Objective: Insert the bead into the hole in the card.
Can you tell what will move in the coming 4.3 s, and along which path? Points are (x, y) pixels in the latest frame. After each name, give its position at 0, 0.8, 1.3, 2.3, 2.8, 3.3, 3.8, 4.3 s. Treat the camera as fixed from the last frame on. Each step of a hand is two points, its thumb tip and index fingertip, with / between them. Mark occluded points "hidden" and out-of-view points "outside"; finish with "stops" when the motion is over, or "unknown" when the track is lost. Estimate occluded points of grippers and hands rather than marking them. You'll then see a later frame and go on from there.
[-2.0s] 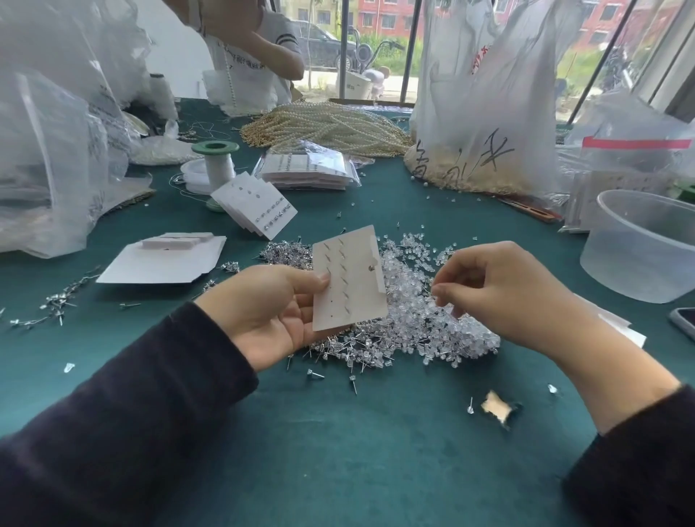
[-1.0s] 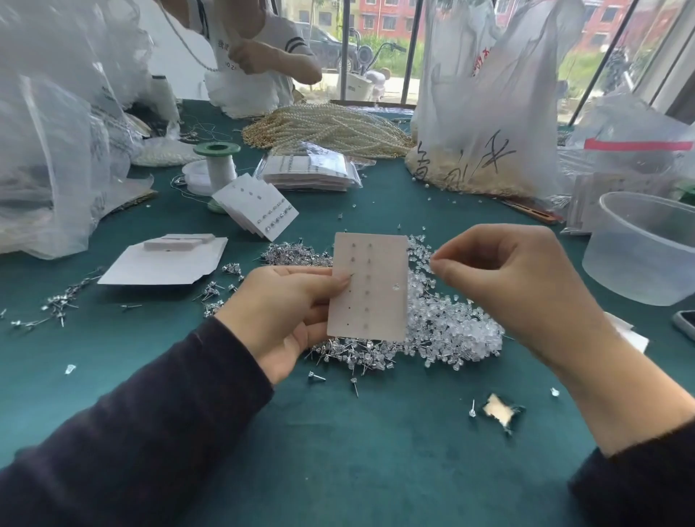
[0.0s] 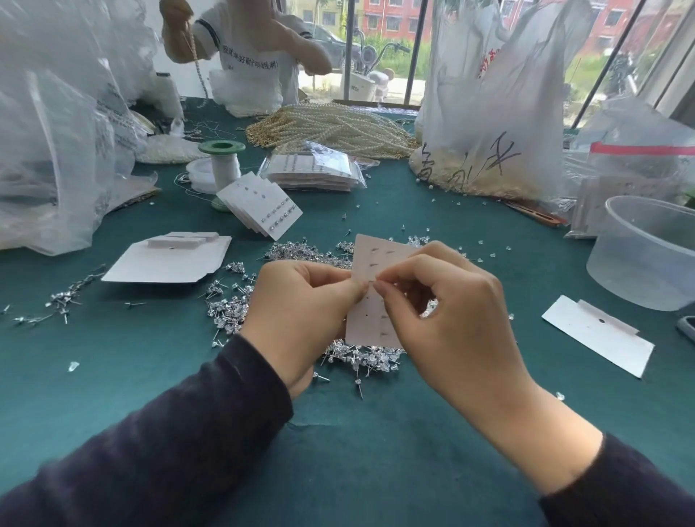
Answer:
white earring card with studs: (378, 291) (380, 288) (383, 291) (380, 296) (428, 266) (444, 274) (421, 296) (427, 315)
left hand: (371, 284)/(376, 290) (371, 278)/(382, 284) (372, 277)/(385, 289) (369, 286)/(380, 293) (252, 248)/(262, 247) (245, 259)/(251, 256) (398, 277)/(402, 279) (405, 285)/(405, 286)
right hand: (378, 286)/(375, 287) (380, 278)/(377, 278) (381, 280)/(376, 285) (380, 288)/(376, 293) (442, 253)/(437, 251) (432, 266)/(404, 246) (405, 274)/(370, 254) (385, 286)/(373, 279)

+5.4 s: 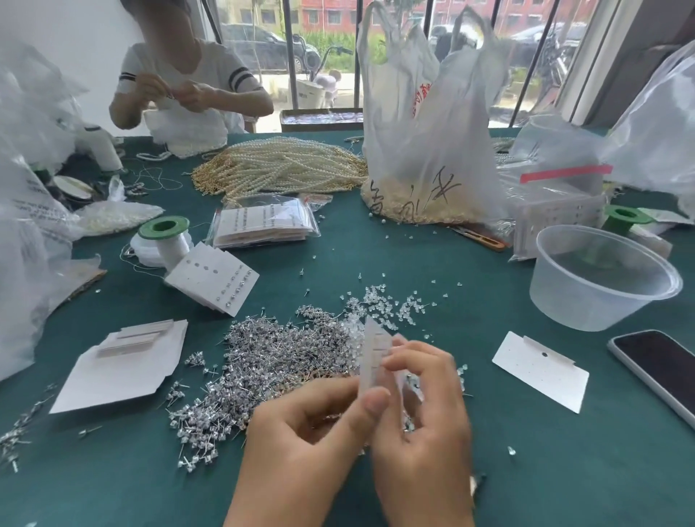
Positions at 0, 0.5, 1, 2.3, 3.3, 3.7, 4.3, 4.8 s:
white earring card with studs: (378, 364) (356, 360) (362, 366) (383, 379) (381, 387) (378, 390) (387, 388) (388, 387)
clear plastic earring back: hidden hidden (426, 346) (367, 388) (372, 388) hidden hidden hidden
left hand: (400, 385)/(389, 380) (348, 382)/(357, 377) (351, 386)/(361, 380) (364, 379)/(373, 396) (371, 382)/(380, 404) (370, 384)/(381, 397) (372, 381)/(379, 405) (373, 383)/(370, 412)
right hand: (378, 367)/(376, 366) (423, 407)/(419, 379) (422, 351)/(430, 373) (373, 391)/(369, 386) (373, 395)/(368, 401) (369, 400)/(368, 412) (378, 395)/(379, 400) (379, 396)/(380, 402)

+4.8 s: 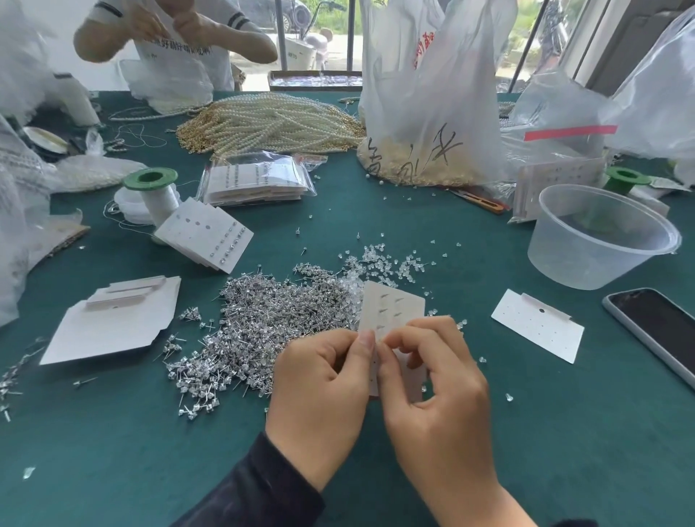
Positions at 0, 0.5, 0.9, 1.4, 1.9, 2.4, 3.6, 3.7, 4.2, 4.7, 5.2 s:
white earring card with studs: (391, 335) (390, 336) (387, 336) (408, 329) (417, 340) (396, 337) (401, 308) (403, 312) (409, 311) (347, 304) (356, 316)
left hand: (377, 329)/(373, 360) (375, 333)/(365, 373) (346, 292)/(328, 339) (203, 310)/(200, 313) (220, 286)/(224, 284) (376, 329)/(390, 322) (405, 329)/(407, 318) (396, 325)/(397, 314) (403, 338)/(416, 324) (316, 295)/(343, 294) (326, 306)/(351, 312)
right hand: (382, 344)/(383, 349) (380, 348)/(381, 354) (384, 339)/(386, 350) (397, 321)/(408, 331) (422, 336)/(403, 313) (393, 335)/(370, 325) (385, 337)/(407, 315) (385, 334)/(402, 314) (398, 331)/(393, 331) (416, 335)/(412, 324) (409, 323)/(416, 335)

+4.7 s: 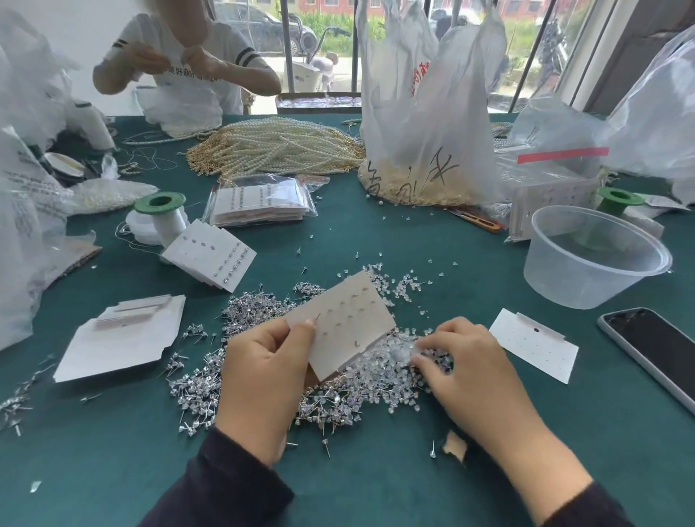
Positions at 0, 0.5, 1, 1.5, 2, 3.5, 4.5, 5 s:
white earring card with studs: (341, 325) (350, 336) (353, 343) (365, 349) (362, 349) (353, 360) (342, 349) (331, 366)
clear plastic earring back: hidden (406, 344) (411, 328) (356, 337) hidden hidden hidden hidden
silver rhinestone stud: hidden hidden hidden hidden hidden hidden (264, 304) (340, 327)
left hand: (312, 315)/(336, 316) (322, 326)/(345, 332) (331, 330)/(346, 346) (352, 346)/(344, 374) (350, 345)/(337, 378) (347, 345)/(324, 389) (268, 307)/(263, 305) (339, 326)/(337, 327)
right hand: (410, 354)/(407, 343) (402, 342)/(410, 354) (413, 331)/(406, 329) (358, 341)/(351, 342) (357, 346)/(351, 346) (351, 354)/(342, 356) (356, 335)/(324, 315) (329, 345)/(301, 333)

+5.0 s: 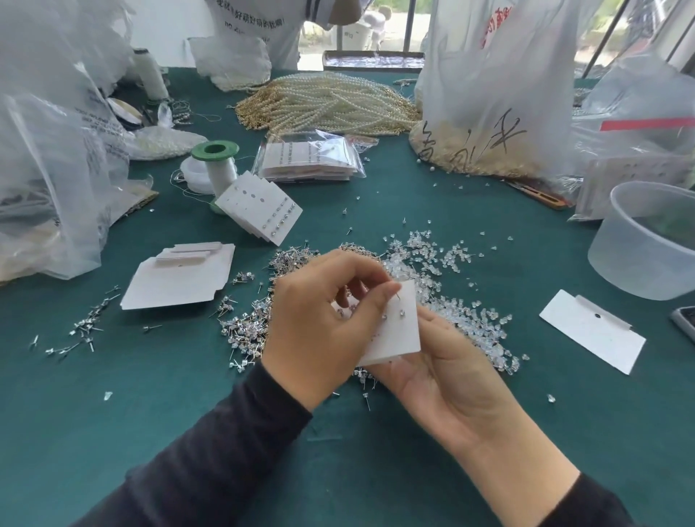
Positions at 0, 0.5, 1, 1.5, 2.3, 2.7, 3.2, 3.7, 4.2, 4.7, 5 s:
white earring card with studs: (382, 323) (380, 325) (402, 289) (405, 277) (375, 257) (382, 266) (389, 276) (392, 283) (399, 283) (395, 279) (393, 279)
clear plastic earring back: hidden hidden hidden hidden hidden (448, 298) (454, 279) (465, 292) (387, 293) hidden hidden
left hand: (394, 284)/(392, 284) (394, 287)/(394, 290) (434, 299)/(408, 281) (424, 293)/(407, 294) (343, 271)/(356, 288) (350, 276)/(362, 296) (354, 281)/(366, 305) (359, 285)/(369, 315) (366, 291)/(374, 324) (364, 287)/(371, 322) (364, 285)/(370, 323)
right hand: (385, 301)/(350, 289) (388, 312)/(367, 301) (413, 294)/(410, 295) (423, 292)/(412, 285) (458, 298)/(447, 294) (450, 292)/(454, 303) (450, 281)/(453, 280) (469, 290)/(464, 291) (392, 296)/(391, 298) (378, 302)/(375, 304) (386, 297)/(382, 299)

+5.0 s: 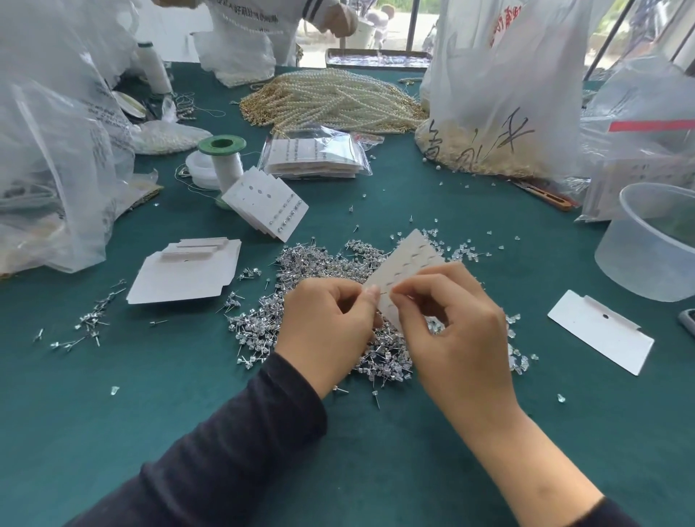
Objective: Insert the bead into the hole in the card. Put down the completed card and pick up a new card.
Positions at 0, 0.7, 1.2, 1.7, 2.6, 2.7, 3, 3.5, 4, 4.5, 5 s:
white earring card with studs: (404, 276) (409, 272) (415, 269) (410, 271) (414, 266) (406, 259) (314, 189) (291, 208) (271, 204) stops
blank white earring card: (185, 271) (185, 271) (185, 271) (185, 271) (185, 271) (185, 271) (185, 271) (185, 271) (188, 273) (172, 291) (471, 259)
left hand: (374, 282)/(380, 320) (382, 286)/(385, 316) (385, 280)/(388, 315) (380, 284)/(386, 311) (412, 296)/(418, 312) (394, 285)/(399, 288) (286, 179)/(288, 180) (262, 186)/(256, 187) (244, 281)/(193, 287) (213, 240)/(210, 254) (380, 254)/(374, 250)
right hand: (397, 294)/(393, 296) (389, 299)/(381, 299) (395, 293)/(392, 296) (388, 296)/(385, 302) (447, 261)/(429, 241) (437, 266)/(427, 258) (390, 300)/(381, 290) (399, 299)/(390, 297) (394, 308)/(387, 307) (399, 303)/(391, 302) (457, 261)/(470, 253)

